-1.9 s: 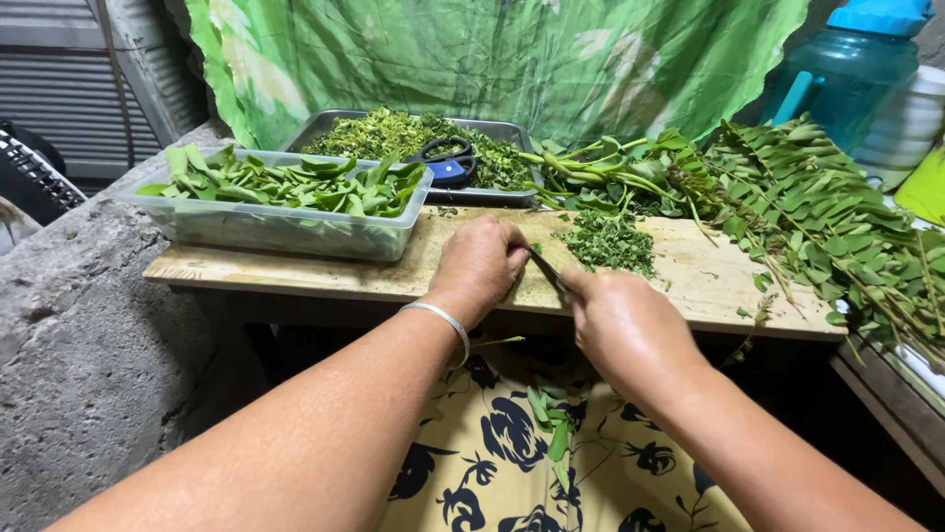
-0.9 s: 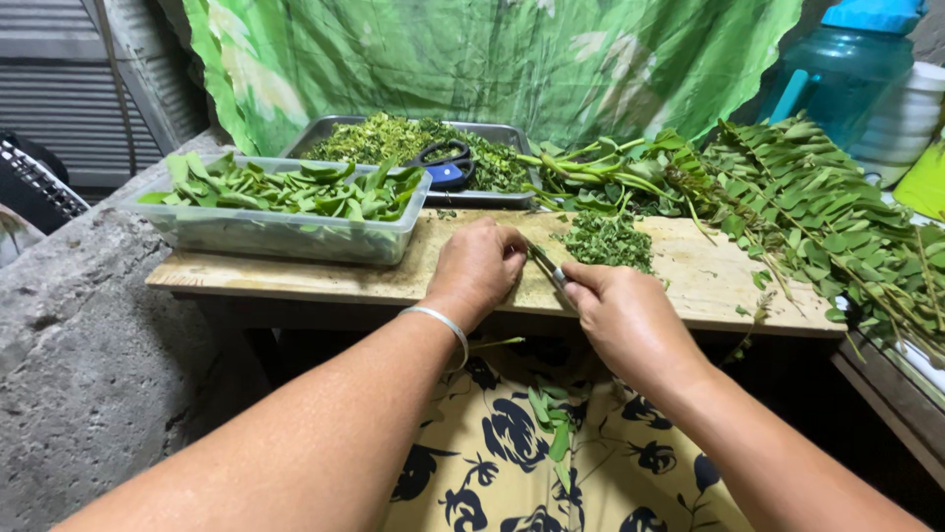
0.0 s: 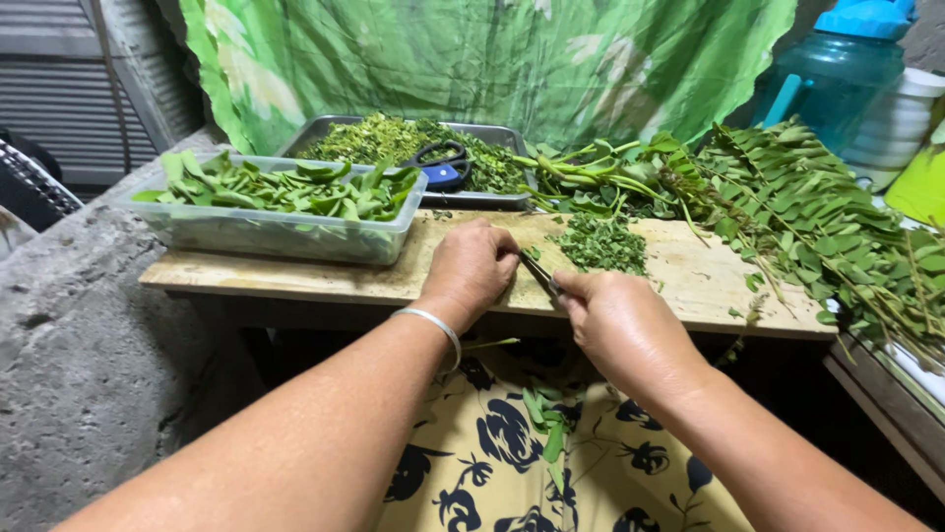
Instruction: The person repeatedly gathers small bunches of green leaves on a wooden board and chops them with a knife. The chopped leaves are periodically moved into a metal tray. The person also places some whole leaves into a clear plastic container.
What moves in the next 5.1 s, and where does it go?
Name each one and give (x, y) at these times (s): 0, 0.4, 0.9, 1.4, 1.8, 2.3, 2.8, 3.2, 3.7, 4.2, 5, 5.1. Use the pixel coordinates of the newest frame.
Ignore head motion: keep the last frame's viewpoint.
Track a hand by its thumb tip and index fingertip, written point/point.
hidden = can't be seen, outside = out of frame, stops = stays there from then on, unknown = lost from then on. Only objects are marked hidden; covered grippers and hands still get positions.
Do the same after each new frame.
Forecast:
knife with dark wooden handle: (557, 291) (545, 277) (541, 273) (564, 284) (555, 286) (564, 290) (566, 292) (554, 283) (541, 275) (561, 284) stops
right hand: (565, 299)/(556, 283) (551, 288)/(548, 271) (545, 282)/(536, 266) (573, 297)/(568, 277) (564, 298)/(556, 275) (582, 315)/(569, 299) (574, 303)/(567, 284) (552, 283)/(549, 264) (554, 289)/(540, 274) (565, 287)/(558, 265) (578, 296)/(570, 275) (573, 290)/(569, 269)

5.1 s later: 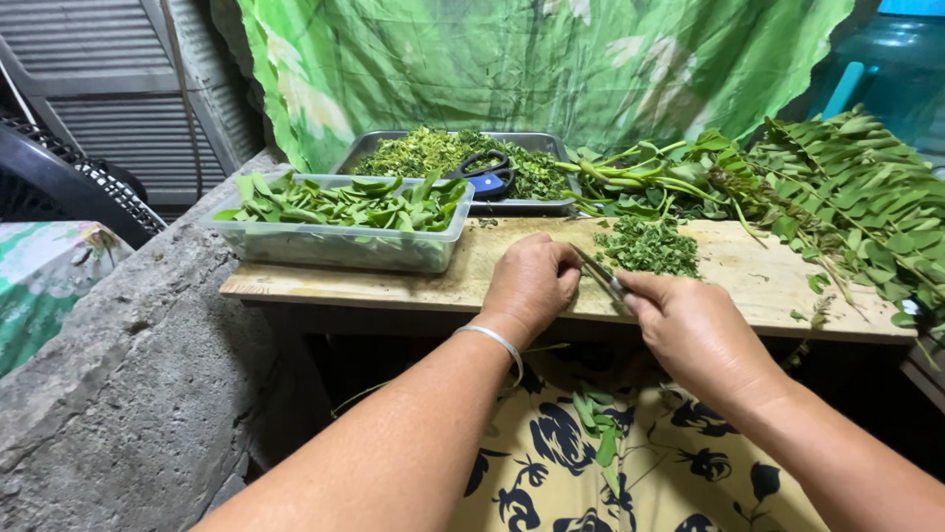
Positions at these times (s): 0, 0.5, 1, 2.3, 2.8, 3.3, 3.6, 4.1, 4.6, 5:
knife with dark wooden handle: (617, 287) (602, 290) (624, 279) (613, 297) (607, 290) (608, 300) (601, 289) (602, 297) (610, 285) (596, 299)
right hand: (624, 297)/(619, 275) (609, 296)/(598, 279) (633, 300)/(627, 269) (628, 325)/(616, 289) (615, 313)/(603, 279) (620, 326)/(610, 295) (624, 322)/(613, 297) (622, 327)/(610, 297) (622, 310)/(615, 277) (615, 328)/(595, 289)

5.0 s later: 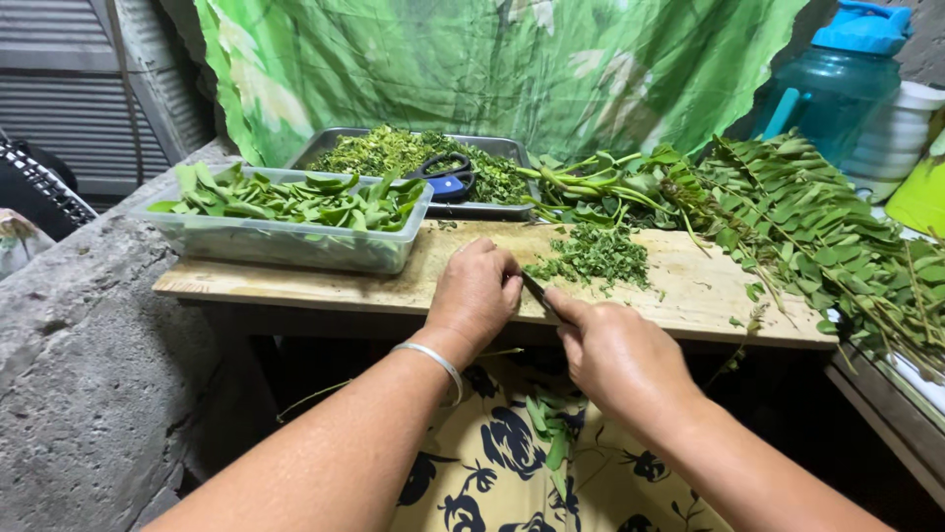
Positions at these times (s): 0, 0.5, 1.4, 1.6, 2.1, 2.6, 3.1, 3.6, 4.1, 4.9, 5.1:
knife with dark wooden handle: (549, 304) (556, 304) (528, 285) (547, 283) (533, 290) (545, 305) (544, 303) (555, 289) (663, 268) (649, 275) (646, 267)
small pile of chopped leaves: (600, 256) (600, 256) (600, 256) (600, 256) (600, 256) (600, 256) (600, 256) (600, 256) (601, 250) (606, 239) (610, 230)
left hand: (517, 278)/(511, 276) (516, 279)/(514, 279) (510, 279)/(506, 278) (509, 276)/(504, 278) (510, 281)/(506, 284) (508, 279)/(503, 282) (512, 281)/(507, 282) (503, 283)/(499, 281) (620, 295)/(564, 211) (601, 262)/(594, 242) (607, 259)/(595, 213)
right hand: (566, 332)/(549, 294) (568, 330)/(559, 295) (537, 302)/(532, 272) (552, 303)/(549, 273) (538, 305)/(532, 276) (553, 330)/(540, 292) (559, 333)/(551, 300) (572, 316)/(560, 288) (668, 289)/(669, 264) (659, 295)/(645, 273) (650, 282)/(643, 260)

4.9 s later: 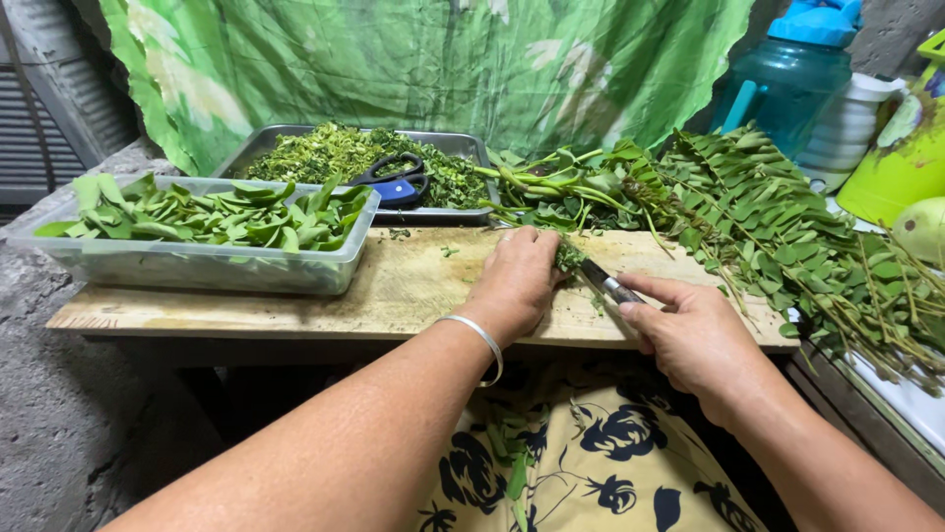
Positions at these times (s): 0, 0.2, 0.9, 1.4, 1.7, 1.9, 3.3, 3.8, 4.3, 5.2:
knife with dark wooden handle: (614, 288) (612, 280) (573, 211) (536, 122) (535, 120) (537, 122) (668, 254) (536, 251) (494, 135) (558, 209)
small pile of chopped leaves: (565, 259) (569, 251) (548, 203) (508, 118) (491, 130) (399, 114) stops
pinch of chopped leaf scraps: hidden hidden (613, 324) (613, 324) (613, 324) (613, 324) (613, 324) (516, 244) (477, 146) hidden
left hand: (562, 273)/(555, 251) (569, 272)/(555, 220) (552, 200)/(541, 189) (509, 120)/(493, 115) (487, 138)/(471, 129) (488, 128)/(474, 131) (524, 228)/(512, 210) (524, 259)/(516, 226) (476, 148)/(477, 135) (216, 204)/(263, 186)
right hand: (625, 312)/(610, 285) (615, 298)/(607, 272) (588, 237)/(572, 222) (537, 143)/(526, 135) (531, 144)/(525, 133) (539, 149)/(534, 135) (687, 292)/(677, 272) (547, 290)/(536, 276) (515, 171)/(501, 164) (598, 255)/(580, 225)

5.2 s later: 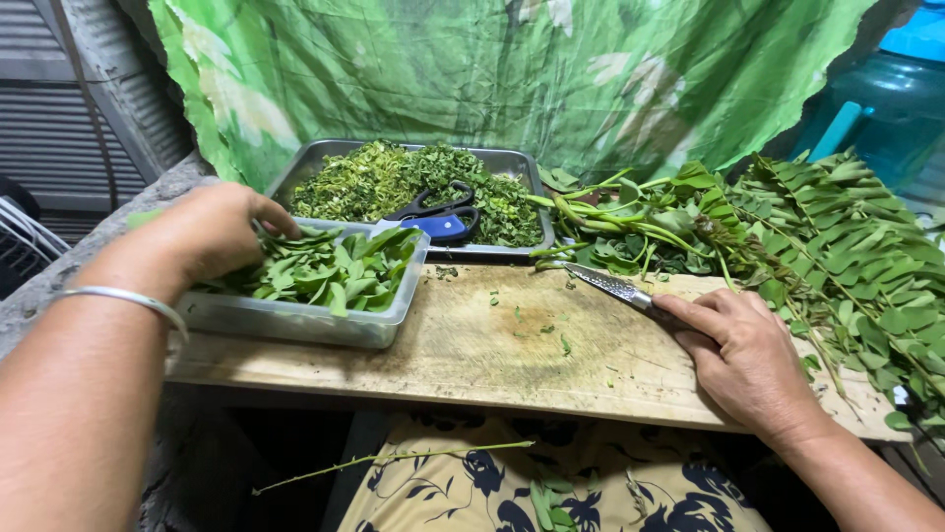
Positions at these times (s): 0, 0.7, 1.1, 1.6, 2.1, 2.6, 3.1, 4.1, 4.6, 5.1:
knife with dark wooden handle: (641, 300) (649, 295) (663, 299) stops
small bunch of green leaves: (281, 241) (305, 206) (349, 151) (576, 305) (568, 319) (553, 315) (571, 325) stops
left hand: (251, 259)/(300, 234) (283, 214)/(294, 190) (344, 165)/(345, 150) (572, 328)/(568, 274) (555, 313)/(551, 301) (559, 321)/(540, 288) (559, 328)/(554, 313) (558, 323)/(558, 314) (553, 325)/(553, 316) (556, 326)/(550, 314)
right hand: (680, 340)/(660, 300) (692, 326)/(690, 295) (687, 284)/(682, 254) (594, 324)/(588, 281) (605, 320)/(600, 311) (575, 323)/(571, 313) (590, 308)/(566, 285) (639, 348)/(627, 336) (624, 354)/(612, 339) (617, 363)/(606, 349)

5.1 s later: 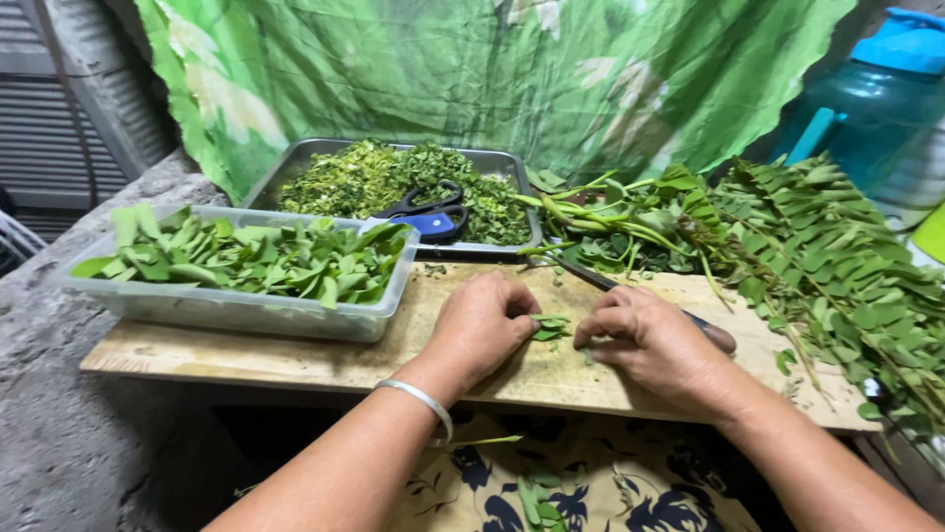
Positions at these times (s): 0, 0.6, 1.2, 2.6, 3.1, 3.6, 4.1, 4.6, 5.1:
small bunch of green leaves: (549, 328) (536, 328) (526, 324) (518, 321) (528, 318) (541, 320) (556, 320) (549, 321) (542, 324)
few green leaves: hidden hidden hidden (341, 121) (545, 289) (553, 288) (554, 312) (549, 315) (542, 321)
left hand: (535, 326)/(530, 314) (527, 317)/(536, 310) (505, 281)/(510, 269) (337, 137)/(335, 131) (538, 291)/(540, 279) (537, 325)/(534, 309) (538, 329)/(535, 317) (534, 338)/(529, 320) (535, 340)/(527, 316)
right hand: (593, 360)/(583, 347) (540, 327)/(546, 317) (537, 332)/(540, 317) (537, 330)/(539, 318) (540, 329)/(547, 315) (544, 327)/(551, 318) (552, 302)/(550, 293) (566, 261)/(561, 253) (546, 330)/(548, 319)

